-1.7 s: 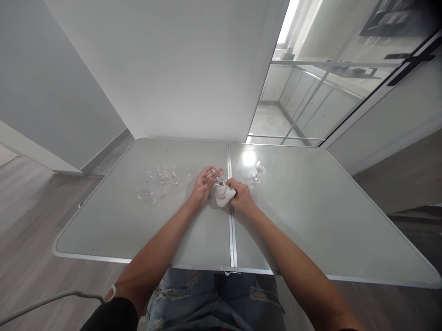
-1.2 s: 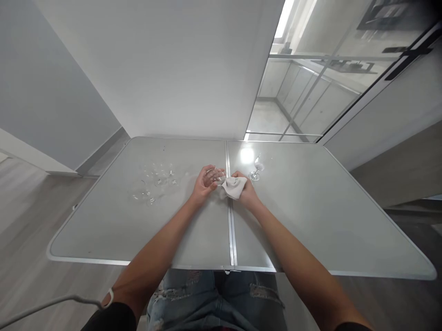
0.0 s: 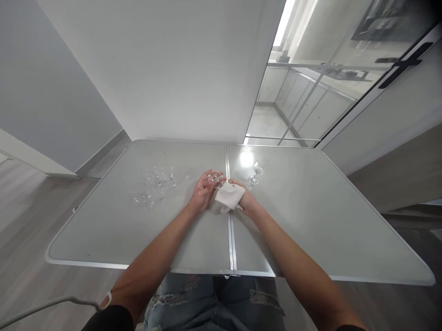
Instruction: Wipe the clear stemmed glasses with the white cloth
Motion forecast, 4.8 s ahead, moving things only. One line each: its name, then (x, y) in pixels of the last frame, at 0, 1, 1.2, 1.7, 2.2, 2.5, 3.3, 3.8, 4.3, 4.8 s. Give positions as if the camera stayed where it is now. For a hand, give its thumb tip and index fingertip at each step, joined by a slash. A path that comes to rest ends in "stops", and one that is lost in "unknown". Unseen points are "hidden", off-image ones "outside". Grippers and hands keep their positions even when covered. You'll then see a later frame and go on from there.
white cloth: (229, 196) (229, 191) (240, 184) (226, 189) (236, 184) (235, 179) (233, 182) (234, 182) (224, 193) (227, 196)
clear stemmed glass: (217, 182) (216, 181) (208, 177) (210, 181) (211, 187) (209, 188) (205, 186) (204, 189) (201, 185) (200, 186)
left hand: (214, 184)/(214, 173) (211, 185)/(212, 171) (201, 180)/(201, 168) (217, 185)/(209, 171) (223, 189)/(219, 186) (222, 185)/(219, 182) stops
right hand: (226, 192)/(229, 192) (232, 181)/(232, 182) (241, 183)/(247, 186) (225, 187)/(225, 181) (235, 181)/(236, 177) (238, 180)/(235, 176) (233, 182)/(230, 176) (232, 183)/(228, 177) (221, 200)/(220, 190) (225, 200)/(224, 189)

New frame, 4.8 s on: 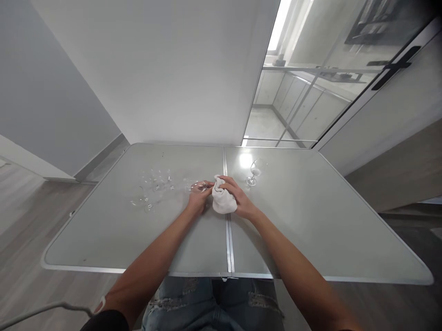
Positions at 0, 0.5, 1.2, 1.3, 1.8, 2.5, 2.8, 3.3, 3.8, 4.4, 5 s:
white cloth: (223, 198) (230, 182) (236, 187) (237, 188) (223, 203) (247, 198) (229, 212) (273, 197) (267, 195) (265, 194) (272, 200)
clear stemmed glass: (198, 188) (210, 189) (227, 191) (225, 193) (221, 203) (222, 194) (229, 190) (282, 177) (271, 176) stops
right hand: (221, 201)/(220, 190) (230, 184)/(230, 183) (242, 179)/(234, 174) (242, 179)/(232, 175) (221, 205)/(213, 203) (239, 178)/(247, 190) (221, 197)/(223, 193) (276, 178)/(278, 179) (267, 179)/(270, 178) (267, 181)/(267, 179) (269, 185)/(280, 187)

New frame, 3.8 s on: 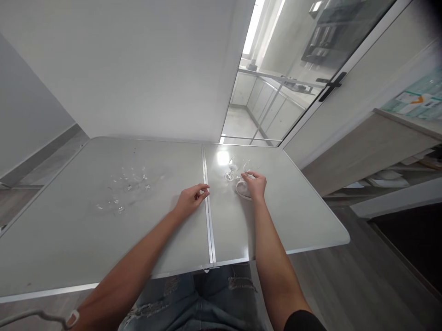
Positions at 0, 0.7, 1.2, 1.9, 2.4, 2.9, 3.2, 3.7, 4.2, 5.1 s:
white cloth: (243, 189) (241, 188) (247, 194) (247, 201) (243, 195) (203, 182) (198, 186) (196, 197) (198, 187) (210, 189)
clear stemmed glass: (144, 176) (144, 176) (144, 176) (141, 181) (152, 178) (186, 177) (176, 175) (166, 171) (162, 170) (188, 175)
left hand: (207, 193)/(209, 189) (208, 193)/(209, 190) (177, 179)/(179, 181) (153, 183)/(142, 187) (156, 180)/(155, 181) (186, 182)/(190, 190) (197, 186)/(190, 186) (177, 182)/(171, 185) (173, 179)/(173, 181) (201, 198)/(190, 190)
right hand: (243, 174)/(246, 173) (243, 176)/(243, 174) (245, 180)/(254, 182) (247, 203)/(250, 195) (246, 197)/(244, 206) (207, 174)/(212, 180) (200, 182)/(205, 184) (204, 199)/(198, 187) (224, 176)/(206, 177) (217, 182)/(215, 163)

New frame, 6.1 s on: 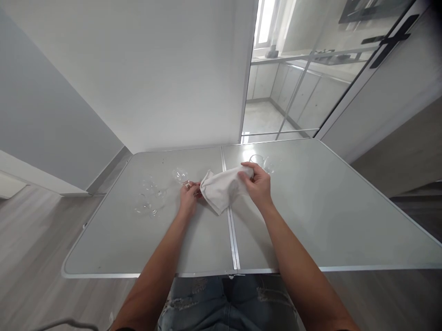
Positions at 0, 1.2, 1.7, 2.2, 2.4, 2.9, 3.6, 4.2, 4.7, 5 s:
white cloth: (221, 188) (225, 193) (231, 184) (226, 188) (227, 189) (228, 183) (228, 191) stops
clear stemmed glass: (184, 179) (195, 179) (215, 187) (218, 189) (219, 189) (220, 185) (221, 192) stops
left hand: (201, 186)/(194, 189) (210, 190)/(204, 188) (218, 196)/(214, 202) (216, 195)/(210, 187) (216, 196)/(212, 187) (220, 197)/(215, 188) stops
right hand: (241, 174)/(242, 167) (231, 188)/(234, 189) (230, 181)/(233, 180) (229, 184)/(224, 171) (231, 181)/(227, 167) (233, 179)/(228, 165) (232, 183)/(222, 174) (231, 184)/(221, 178) (233, 182)/(226, 171) (233, 185)/(225, 180)

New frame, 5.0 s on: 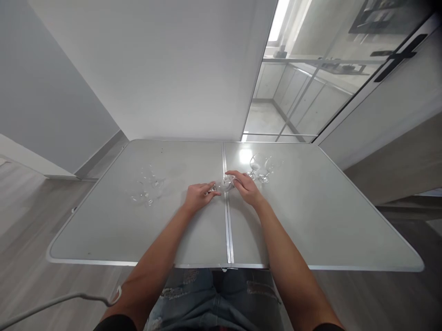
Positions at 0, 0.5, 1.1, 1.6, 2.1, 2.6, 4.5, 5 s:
white cloth: (229, 185) (228, 187) (233, 189) (235, 171) (219, 181) (224, 180) (224, 183) (226, 184)
clear stemmed glass: (221, 186) (222, 188) (222, 188) (206, 171) (215, 179) (221, 186) (218, 192) (219, 193)
left hand: (218, 192)/(216, 185) (221, 193)/(218, 189) (219, 193)/(218, 186) (205, 177)/(207, 179) (207, 180)/(214, 188) (222, 193)/(221, 195) unknown
right hand: (234, 180)/(226, 175) (234, 179)/(225, 172) (236, 177)/(229, 172) (247, 172)/(249, 161) (227, 186)/(222, 168) (227, 176)/(232, 173) (230, 180)/(233, 173) (230, 180)/(233, 172)

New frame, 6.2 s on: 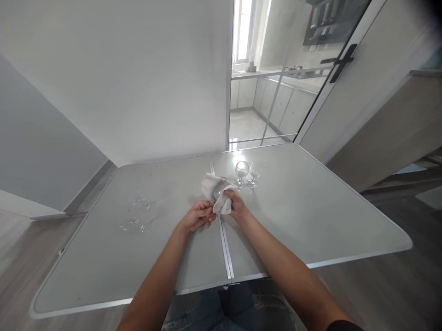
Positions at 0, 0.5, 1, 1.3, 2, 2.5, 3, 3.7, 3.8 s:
white cloth: (218, 193) (219, 194) (220, 196) (217, 190) (215, 193) (203, 193) (206, 210) (207, 211) (205, 206)
clear stemmed glass: (216, 196) (217, 197) (217, 198) (215, 198) (213, 198) (213, 188) (202, 194) stops
left hand: (214, 210)/(213, 213) (216, 209)/(212, 215) (215, 209)/(211, 216) (215, 208)/(212, 212) (215, 211)/(211, 215) (210, 205)/(209, 209) (197, 194)/(205, 187) stops
right hand: (223, 192)/(220, 183) (222, 192)/(221, 185) (223, 194)/(221, 186) (218, 188)/(224, 181) (220, 192)/(221, 185) (205, 196)/(208, 191) (206, 198)/(205, 200) (203, 204)/(204, 203) (204, 205)/(203, 198)

